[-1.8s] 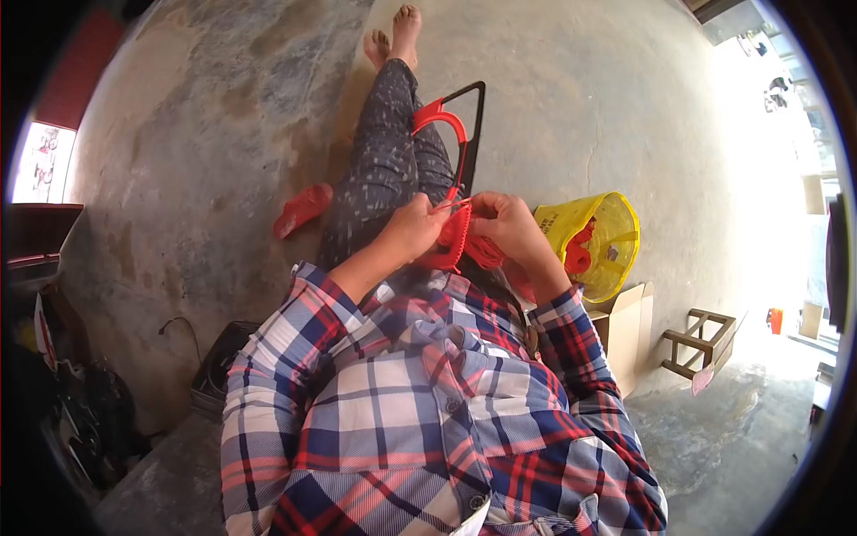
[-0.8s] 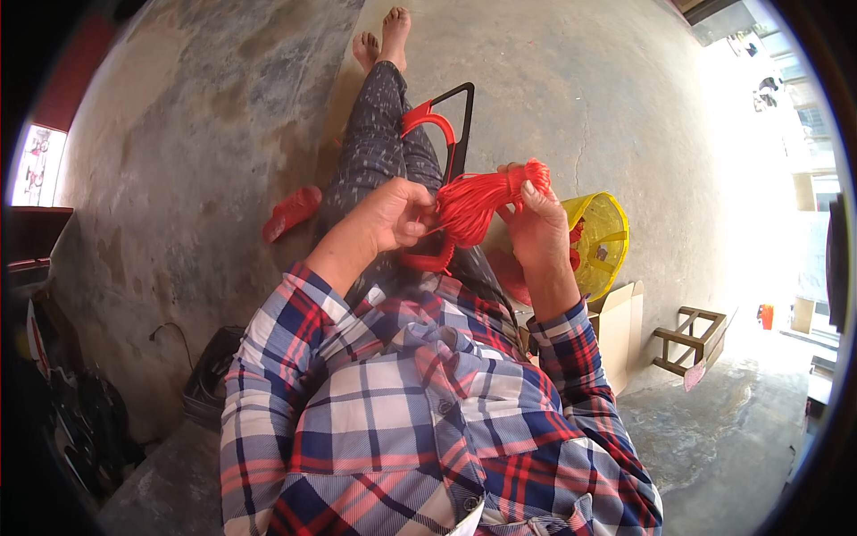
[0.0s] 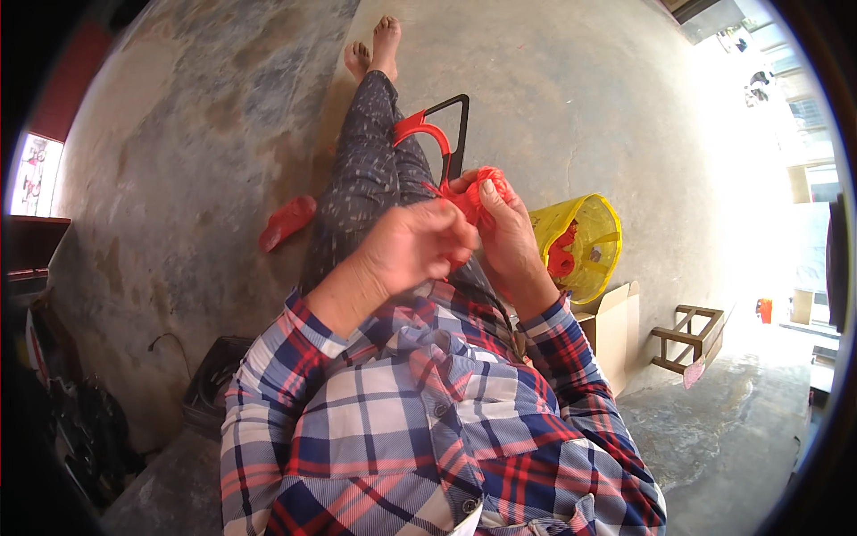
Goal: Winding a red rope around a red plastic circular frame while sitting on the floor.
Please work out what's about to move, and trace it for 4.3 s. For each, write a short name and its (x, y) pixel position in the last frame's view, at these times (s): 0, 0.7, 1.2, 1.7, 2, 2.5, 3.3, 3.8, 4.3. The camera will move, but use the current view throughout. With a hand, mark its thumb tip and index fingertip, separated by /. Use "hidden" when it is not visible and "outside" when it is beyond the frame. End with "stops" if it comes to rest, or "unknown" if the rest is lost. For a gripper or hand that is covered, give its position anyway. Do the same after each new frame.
bundle of red rope: (475, 196) (601, 188) (490, 261) (629, 243) (637, 295) (588, 285) (405, 245) (504, 205) (653, 266)
left hand: (444, 205)/(459, 223) (403, 206)/(410, 219) (433, 194)/(439, 203) (439, 202)/(443, 192) (439, 209)/(443, 198) (448, 210)/(436, 192) (379, 235)/(400, 226) (433, 207)/(432, 192) (440, 222)/(448, 209)
right hand: (485, 182)/(469, 177) (675, 163)/(644, 159) (478, 242)/(465, 230) (675, 222)/(670, 218) (676, 279)/(673, 278) (632, 255)/(618, 245) (462, 222)/(454, 215) (524, 217)/(521, 197) (680, 263)/(668, 239)

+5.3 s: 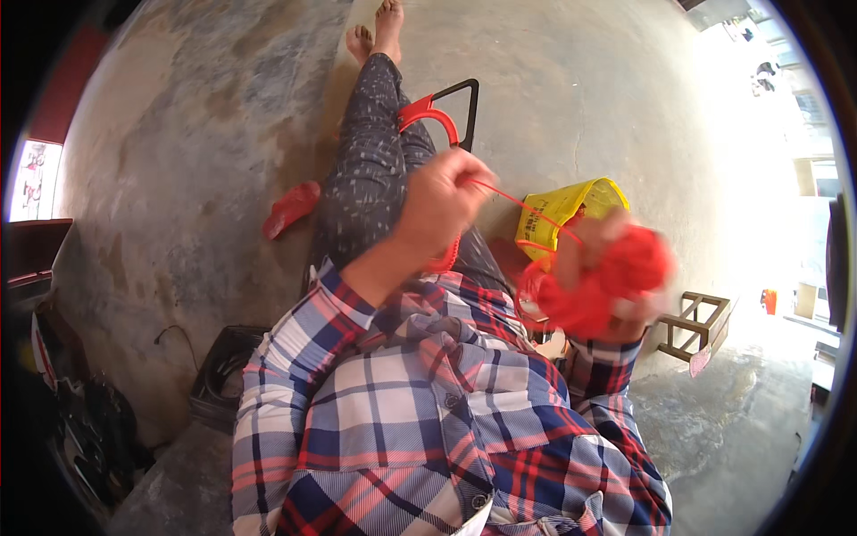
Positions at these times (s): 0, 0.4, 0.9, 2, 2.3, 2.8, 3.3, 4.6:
bundle of red rope: (609, 279) (474, 238) (509, 174) (500, 246) (411, 164) (459, 217) (671, 252) (462, 230)
red and black plastic frame: (449, 145) (445, 170) stops
left hand: (473, 174)/(468, 167) (435, 201)/(428, 216) (427, 136)/(437, 153) (517, 259)/(518, 222) (401, 170)/(416, 135) (445, 222)/(449, 201) (450, 195)/(457, 191) (441, 195)/(423, 205)
right hand: (601, 293)/(585, 237) (460, 235)/(459, 213) (513, 194)/(514, 152) (511, 245)/(460, 256) (567, 188)/(548, 184) (460, 234)/(460, 205) (708, 254)/(690, 217) (464, 239)/(467, 223)

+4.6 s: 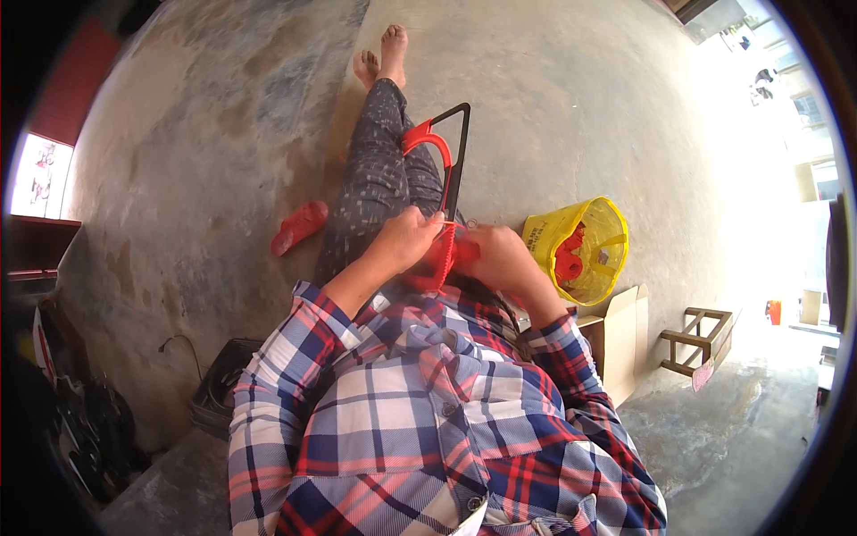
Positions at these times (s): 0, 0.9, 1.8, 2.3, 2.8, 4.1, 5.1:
bundle of red rope: (459, 253) (472, 204) (663, 275) (391, 178) (432, 251) (505, 273) (543, 300)
left hand: (438, 220)/(422, 230) (433, 187)/(442, 193) (451, 204)/(449, 204) (360, 143)/(381, 135) (420, 248)/(428, 232) (460, 224)/(462, 215) (457, 191)/(447, 195)
right hand: (461, 262)/(464, 247) (490, 223)/(487, 200) (670, 267)/(665, 254) (534, 232)/(510, 222) (447, 268)/(439, 246) (507, 247)/(503, 219) (550, 307)/(530, 266)

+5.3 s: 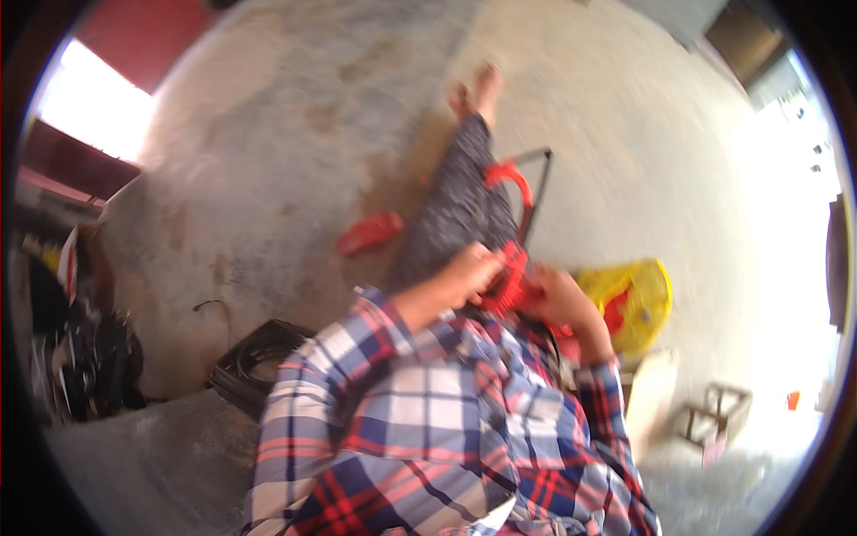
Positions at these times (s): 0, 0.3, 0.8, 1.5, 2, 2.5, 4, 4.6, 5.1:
bundle of red rope: (533, 295) (525, 291) (528, 262) (574, 295) (614, 317) (581, 295) (690, 303) (604, 297) (660, 341)
red and black plastic frame: (517, 230) (511, 233) (525, 226) (524, 239) (521, 240) (525, 233) (525, 240) (526, 241) (536, 222)
left hand: (504, 259)/(499, 270) (496, 259)/(491, 261) (502, 213)/(501, 215) (520, 254)/(527, 241) (519, 254)/(519, 256) (573, 307)/(575, 274) (520, 259)/(527, 257) (518, 262)/(523, 262) (554, 248)/(553, 238)
right hand: (523, 306)/(522, 289) (507, 286)/(510, 274) (515, 265)/(525, 243) (570, 272)/(572, 251) (611, 304)/(612, 294) (591, 282)/(583, 247) (712, 326)/(710, 287) (630, 282)/(605, 270) (688, 342)/(660, 295)

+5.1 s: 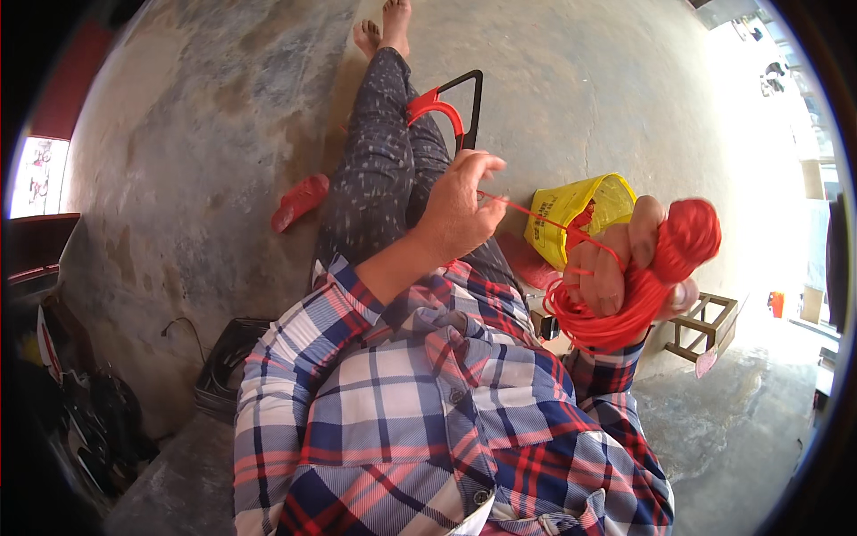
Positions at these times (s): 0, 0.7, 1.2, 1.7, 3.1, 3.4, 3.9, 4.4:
bundle of red rope: (643, 284) (426, 192) (653, 174) (505, 224) (418, 206) (452, 221) (579, 141) (542, 228)
red and black plastic frame: (454, 146) (454, 146) (455, 170) (456, 170) (459, 171) (459, 171) (456, 169) (474, 173)
left hand: (493, 175)/(489, 163) (430, 163)/(417, 156) (439, 164)/(441, 159) (462, 185)/(463, 175) (397, 192)/(412, 180) (447, 227)/(449, 209) (459, 188)/(470, 182) (476, 201)/(483, 189)
right hand: (678, 283)/(636, 227) (477, 208)/(479, 177) (679, 176)/(669, 152) (504, 220)/(486, 201) (508, 203)/(499, 189) (469, 241)/(465, 215) (612, 165)/(600, 136) (541, 208)/(529, 182)

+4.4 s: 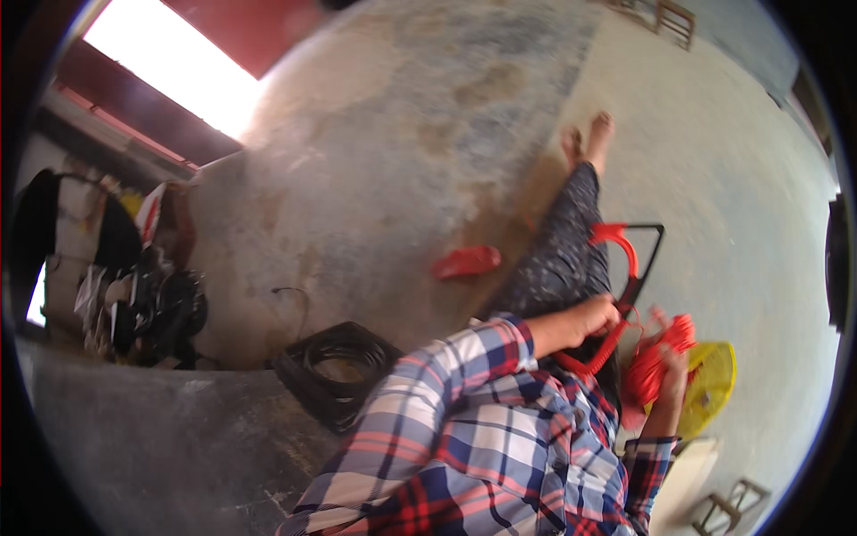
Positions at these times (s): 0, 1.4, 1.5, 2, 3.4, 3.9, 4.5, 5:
bundle of red rope: (656, 362) (757, 390) (644, 373) (609, 362) (669, 331) (731, 377) (677, 372) (673, 406)
red and black plastic frame: (620, 299) (609, 287) (608, 287) (609, 285) (618, 292) (630, 304) (609, 303) (606, 306)
left hand: (613, 322)/(621, 314) (620, 278)/(609, 284) (590, 285)/(580, 286) (594, 312)/(576, 313) (605, 303)/(602, 312) (624, 330)/(621, 337) (604, 316)/(603, 313) (600, 321)/(602, 322)
right hand: (662, 344)/(660, 320) (747, 387)/(757, 354) (643, 384)/(642, 357) (597, 356)/(600, 328) (687, 341)/(683, 303) (746, 360)/(751, 339) (681, 359)/(683, 342) (695, 395)/(690, 390)

